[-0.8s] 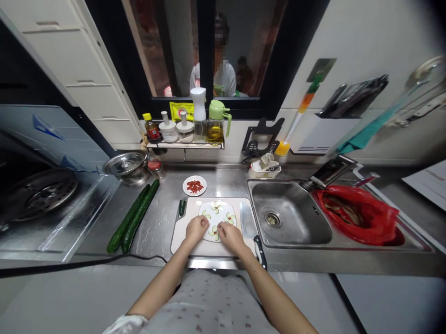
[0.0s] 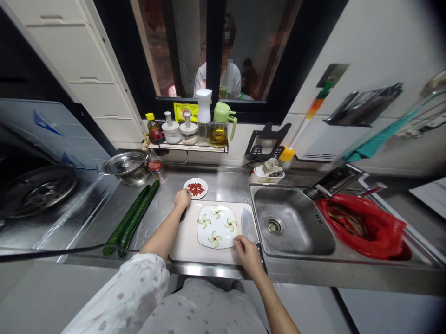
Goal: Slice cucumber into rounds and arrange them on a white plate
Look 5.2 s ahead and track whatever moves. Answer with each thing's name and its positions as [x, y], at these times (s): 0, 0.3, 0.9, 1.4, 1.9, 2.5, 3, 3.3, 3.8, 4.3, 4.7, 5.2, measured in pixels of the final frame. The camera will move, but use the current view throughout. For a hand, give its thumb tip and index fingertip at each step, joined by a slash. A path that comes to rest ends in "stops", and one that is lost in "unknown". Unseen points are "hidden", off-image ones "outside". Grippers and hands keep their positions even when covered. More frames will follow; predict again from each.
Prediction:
small red berry: hidden hidden hidden [193, 196] [199, 212] [207, 216] [207, 218] [205, 220] [204, 220] hidden hidden hidden
left hand: [190, 194]/[190, 193] [191, 195]/[190, 193] [191, 194]/[189, 192] [197, 195]/[196, 196] [205, 212]/[202, 208] [207, 217]/[205, 214] [196, 215]/[194, 212] [199, 219]/[198, 216] [201, 219]/[201, 218] stops
right hand: [236, 240]/[234, 242] [239, 242]/[236, 244] [241, 244]/[238, 246] [233, 235]/[230, 236] [216, 216]/[214, 217] [209, 215]/[208, 217] [210, 217]/[208, 219] stops

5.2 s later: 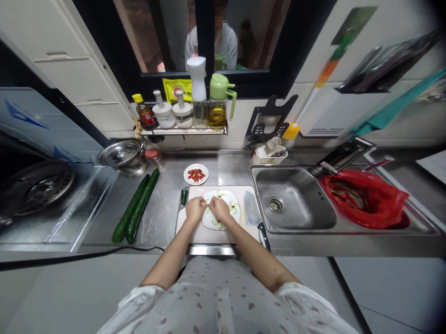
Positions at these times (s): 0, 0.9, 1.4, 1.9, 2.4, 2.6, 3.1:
left hand: [206, 204]/[205, 203] [203, 203]/[203, 202] [196, 207]/[197, 205] unknown
right hand: [211, 204]/[211, 204] [213, 202]/[212, 203] [238, 200]/[237, 201] [242, 221]/[241, 218] [237, 221]/[238, 216] [237, 223]/[238, 216] [241, 217]/[243, 212]

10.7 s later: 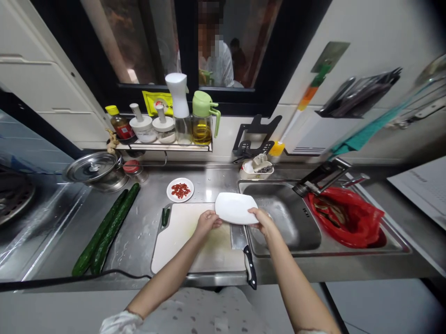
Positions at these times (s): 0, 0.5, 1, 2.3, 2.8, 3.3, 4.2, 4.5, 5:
empty white square plate: [236, 208] [218, 190] [214, 188] stops
short cucumber piece: [165, 217] [165, 217] [165, 217] [165, 217] [165, 217] [165, 217] [165, 212] [169, 211] [190, 230]
left hand: [221, 213]/[217, 215] [204, 197]/[202, 198] [202, 197]/[200, 197] unknown
right hand: [248, 210]/[247, 207] [228, 192]/[229, 191] [225, 191]/[227, 188] [223, 193]/[228, 188] [223, 192]/[230, 189] [234, 209]/[236, 205] [243, 249]/[248, 245] stops

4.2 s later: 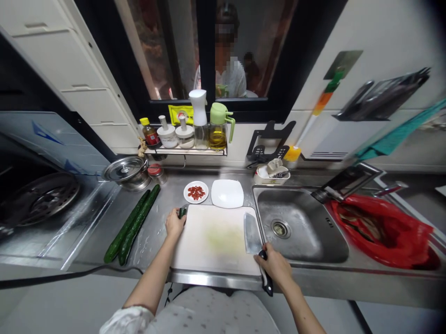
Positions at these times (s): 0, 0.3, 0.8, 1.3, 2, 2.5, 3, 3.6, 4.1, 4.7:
short cucumber piece: [182, 212] [185, 212] [205, 231] [209, 237] stops
black-handled kitchen knife: [256, 244] [255, 244] [256, 244] [250, 242] [226, 233] [218, 233] [219, 236] [221, 241] [217, 235] [217, 234]
left hand: [184, 215]/[180, 210] [188, 215]/[184, 210] [206, 235]/[206, 225] [209, 240]/[212, 229] stops
right hand: [258, 254]/[263, 251] [258, 255]/[264, 253] [260, 255]/[265, 253] [256, 253]/[257, 245] [232, 244]/[233, 242] [225, 245]/[226, 244] [226, 248]/[225, 246] [230, 254]/[228, 252] [225, 246]/[223, 245] [225, 245]/[222, 243]

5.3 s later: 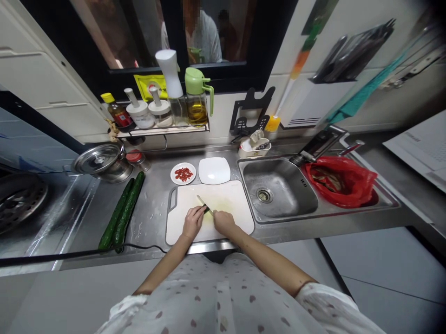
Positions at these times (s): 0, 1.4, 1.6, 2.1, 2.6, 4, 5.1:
short cucumber piece: [203, 210] [203, 210] [203, 210] [203, 210] [204, 210] [198, 217] hidden
black-handled kitchen knife: [209, 209] [204, 204] [205, 204] [212, 213] [207, 208] [223, 213] [223, 215]
left hand: [203, 213]/[207, 206] [203, 213]/[207, 206] [203, 213]/[207, 207] [203, 213]/[207, 206] [203, 213]/[207, 206] [192, 210]/[195, 205] [206, 205]/[205, 203]
right hand: [217, 217]/[215, 216] [214, 213]/[210, 211] [215, 215]/[212, 213] [222, 224]/[219, 222] [217, 218]/[213, 215] [231, 217]/[226, 208] [231, 217]/[226, 209]

